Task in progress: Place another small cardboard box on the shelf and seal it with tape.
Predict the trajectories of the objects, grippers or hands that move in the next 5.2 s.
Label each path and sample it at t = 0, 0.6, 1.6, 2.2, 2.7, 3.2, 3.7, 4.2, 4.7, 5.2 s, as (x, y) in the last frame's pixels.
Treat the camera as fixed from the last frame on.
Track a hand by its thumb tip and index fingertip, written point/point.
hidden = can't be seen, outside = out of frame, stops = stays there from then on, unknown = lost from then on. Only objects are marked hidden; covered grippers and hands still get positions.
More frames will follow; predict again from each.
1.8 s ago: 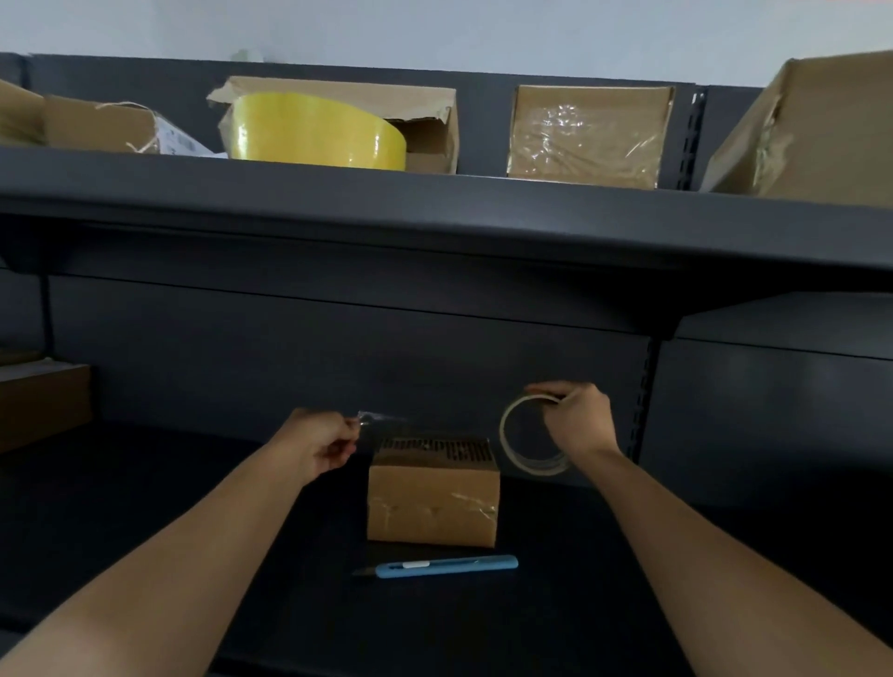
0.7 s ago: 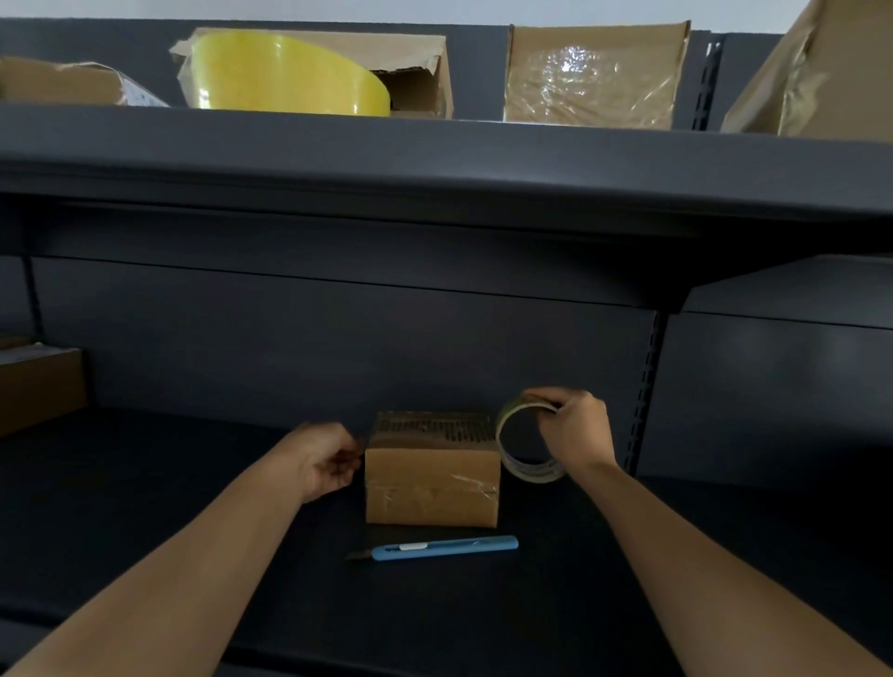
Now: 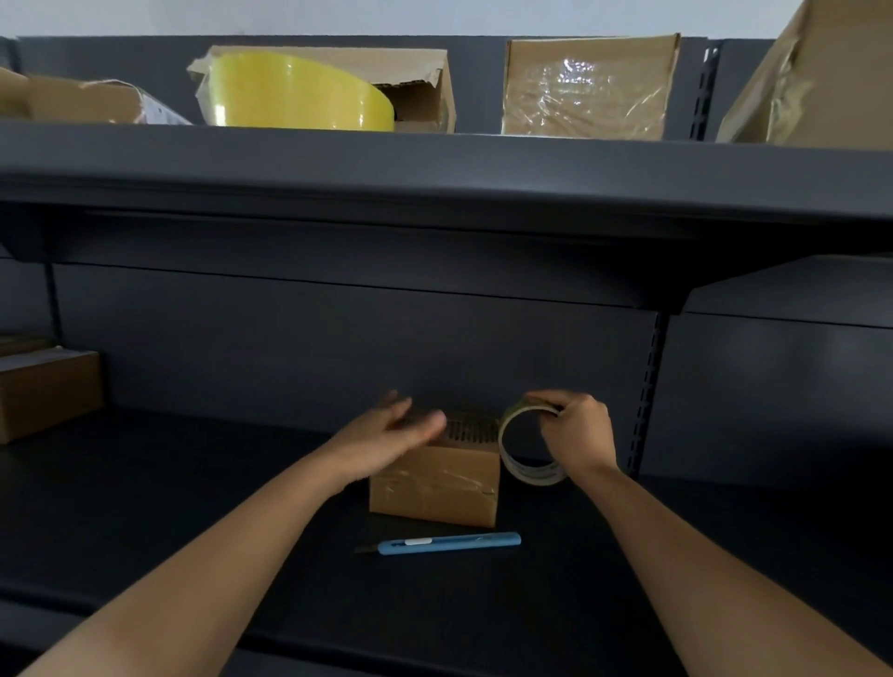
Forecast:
small taped cardboard box: (435, 472) (439, 468) (436, 470) (439, 468) (439, 459) (421, 446) (401, 453) (404, 454) (404, 459) (393, 461)
clear tape roll with green-printed core: (536, 442) (576, 479) (532, 472) (532, 472) (536, 463) (487, 363) (481, 387) (487, 405) (476, 405) (472, 408)
left hand: (445, 417)/(417, 394) (443, 459)/(408, 400) (441, 455)/(424, 402) (500, 470)/(467, 389) (499, 471)/(496, 379) (433, 440)/(429, 365) (384, 443)/(396, 384) (390, 442)/(403, 384) (404, 422)/(435, 374) (440, 434)/(422, 374)
right hand: (551, 414)/(528, 394) (585, 448)/(551, 426) (438, 444)/(455, 410) (490, 445)/(498, 379) (547, 452)/(535, 407) (513, 350)/(512, 358) (511, 354)/(501, 353) (515, 383)/(498, 370) (510, 382)/(488, 367) (504, 384)/(481, 370)

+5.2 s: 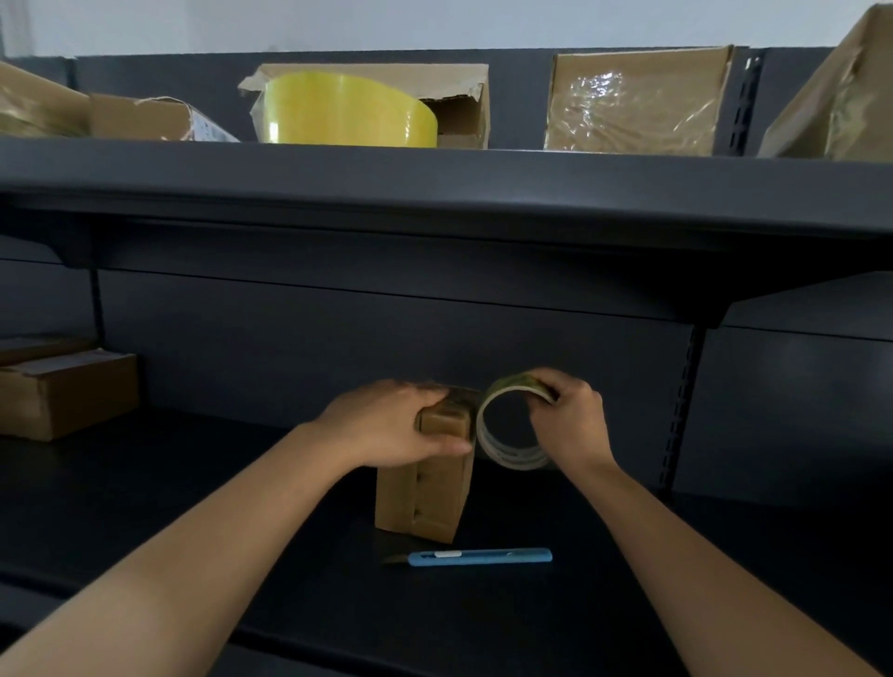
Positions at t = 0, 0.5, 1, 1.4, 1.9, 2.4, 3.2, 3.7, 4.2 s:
small taped cardboard box: (424, 470) (423, 462) (392, 459) (392, 458) (375, 460) (371, 464) (378, 474) (376, 469) (381, 467)
clear tape roll with green-printed core: (518, 423) (500, 405) (454, 419) (452, 428) (459, 467) (456, 481) (441, 490) stops
left hand: (473, 445)/(453, 383) (451, 391)/(443, 365) (372, 379)/(382, 386) (357, 383)/(367, 389) (337, 388)/(332, 399) (324, 400)/(325, 416) (395, 452)/(379, 411) (397, 475)/(362, 402) (407, 460)/(395, 409)
right hand: (535, 396)/(512, 381) (502, 392)/(507, 363) (463, 382)/(441, 363) (472, 407)/(453, 382) (466, 429)/(429, 420) (466, 437)/(430, 435) (451, 451)/(417, 440) (450, 452)/(415, 441) (439, 453)/(413, 434)

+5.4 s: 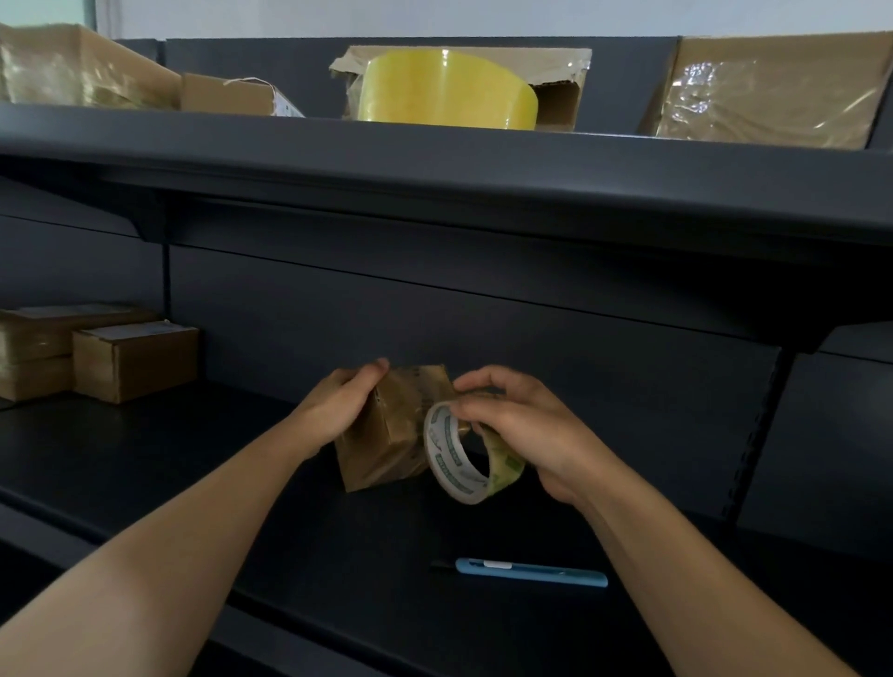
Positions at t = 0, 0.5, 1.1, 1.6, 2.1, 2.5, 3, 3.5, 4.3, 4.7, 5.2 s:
small taped cardboard box: (391, 426) (381, 425) (379, 425) (377, 431) (377, 424) (386, 425) (386, 424) (401, 431) (424, 437) stops
clear tape roll with green-printed core: (473, 449) (451, 457) (425, 473) (416, 465) (402, 462) (401, 452) (392, 485) (385, 486) (401, 489) stops
blue utility knife: (526, 571) (526, 571) (526, 571) (526, 571) (526, 571) (526, 571) (526, 571) (526, 571) (526, 587) (439, 423) (445, 414)
left hand: (389, 354)/(401, 382) (379, 346)/(391, 383) (362, 348)/(384, 387) (396, 357)/(389, 372) (398, 387)/(405, 363) (401, 383)/(402, 361) (402, 392)/(399, 358) (415, 396)/(419, 365) (426, 409)/(434, 353) (398, 394)/(418, 373) (377, 394)/(365, 385)
right hand: (446, 404)/(443, 391) (413, 394)/(423, 399) (402, 400)/(406, 408) (380, 410)/(398, 399) (368, 420)/(384, 399) (391, 425)/(403, 415) (383, 440)/(386, 437) (379, 447)/(376, 445) (487, 579)/(491, 563) (445, 416)/(447, 421) (444, 410)/(436, 367)

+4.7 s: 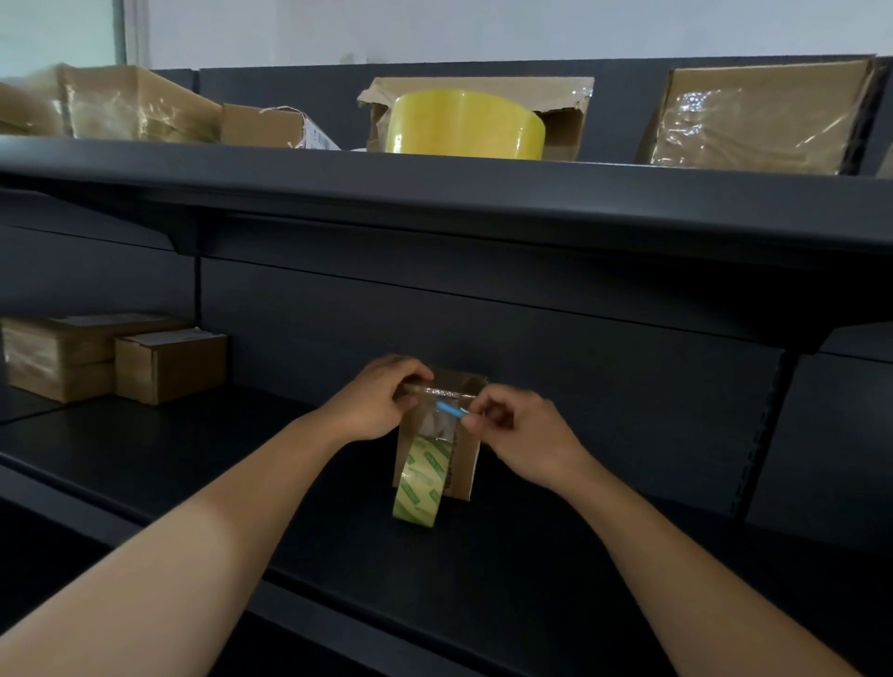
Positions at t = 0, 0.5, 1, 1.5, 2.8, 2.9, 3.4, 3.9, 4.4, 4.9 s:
clear tape roll with green-printed core: (423, 482) (423, 482) (425, 472) (432, 473) (427, 484) (431, 486) (435, 485) (440, 481) (430, 496) (424, 521)
blue utility knife: (460, 413) (468, 410) (478, 402) (494, 421) (513, 399) (484, 395) (499, 425) (493, 420) (485, 476) (533, 532)
left hand: (417, 394)/(436, 374) (398, 394)/(386, 385) (440, 448)/(435, 414) (446, 449)/(446, 428) (449, 455)/(456, 441) (451, 458)/(457, 438) (460, 434)/(458, 435) (457, 432)/(461, 433) (392, 475)/(399, 480) (387, 458)/(375, 455)
right hand: (462, 413)/(464, 418) (460, 408)/(452, 369) (470, 397)/(456, 370) (474, 411)/(464, 402) (458, 402)/(492, 403) (447, 404)/(480, 409) (450, 433)/(461, 432) (457, 437)/(461, 437) (467, 486)/(483, 480) (460, 515)/(489, 518)

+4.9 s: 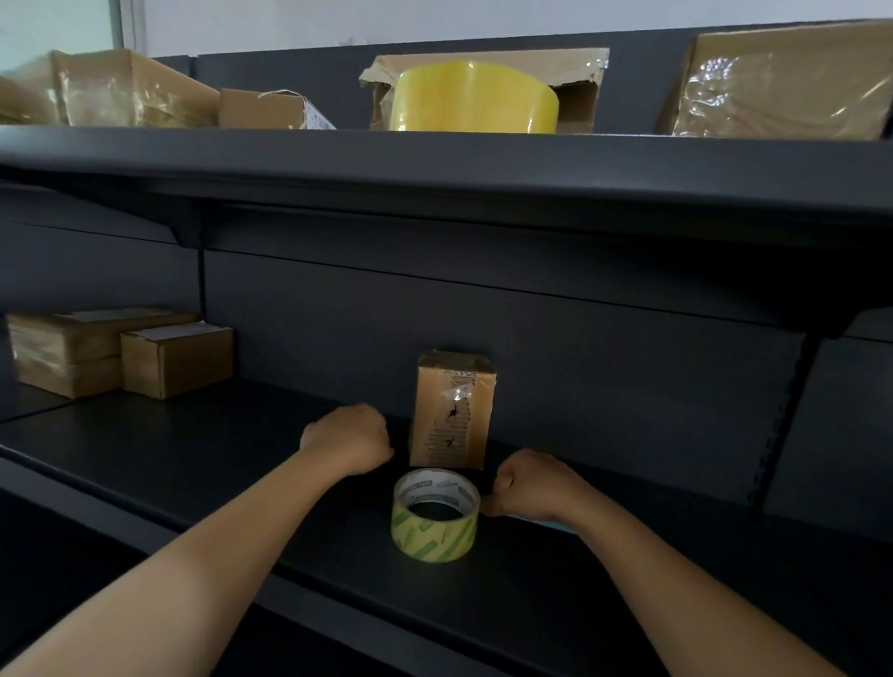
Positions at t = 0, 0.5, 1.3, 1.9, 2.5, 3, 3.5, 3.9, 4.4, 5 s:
small taped cardboard box: (452, 409) (451, 415) (450, 408) (449, 429) (435, 403) (344, 381) (246, 349) (232, 363) (208, 379) (212, 369)
blue utility knife: (547, 523) (525, 516) stops
left hand: (397, 449)/(385, 446) (453, 372)/(448, 345) (443, 367)/(424, 347) (442, 450)/(437, 403) (399, 385)/(400, 374) (300, 363)/(305, 351) (203, 325)/(219, 321) (186, 335)/(203, 332) (156, 358)/(169, 356) (159, 379)/(173, 370)
right hand: (472, 507)/(502, 509) (462, 364)/(481, 340) (481, 374)/(480, 367) (486, 393)/(480, 403) (478, 391)/(476, 390) (384, 362)/(386, 361) (271, 333)/(278, 335) (249, 345)/(256, 351) (219, 360)/(232, 365) (211, 368)/(218, 356)

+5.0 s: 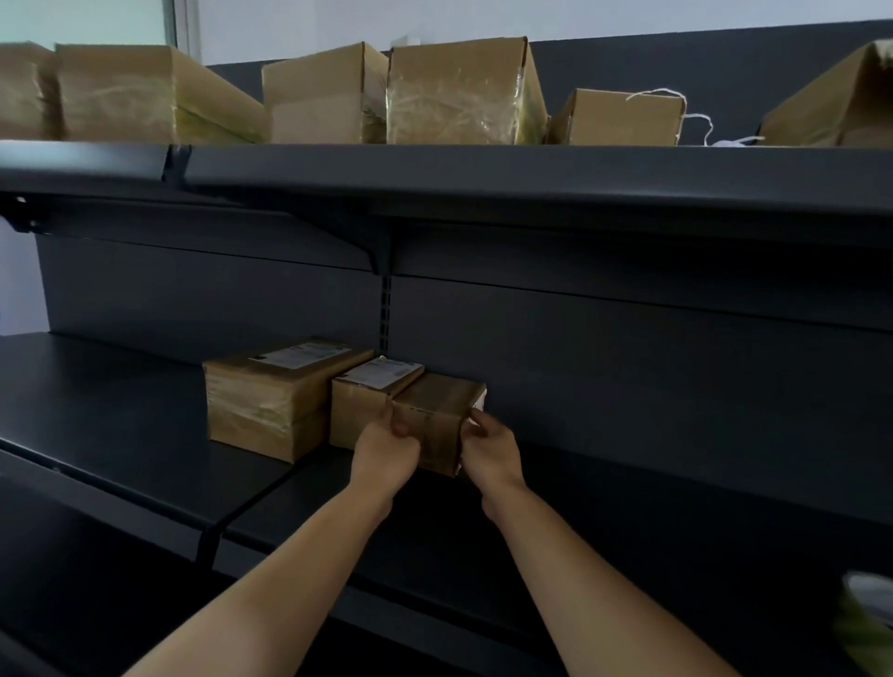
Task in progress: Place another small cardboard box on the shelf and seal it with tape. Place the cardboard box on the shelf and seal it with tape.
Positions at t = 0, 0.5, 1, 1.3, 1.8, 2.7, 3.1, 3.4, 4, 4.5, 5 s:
left hand: (408, 441)/(419, 428) (498, 417)/(489, 389) (766, 475)/(766, 449) outside outside outside outside outside outside outside outside
right hand: (462, 424)/(452, 406) (543, 420)/(541, 405) (830, 476)/(818, 465) outside outside outside outside outside outside outside outside

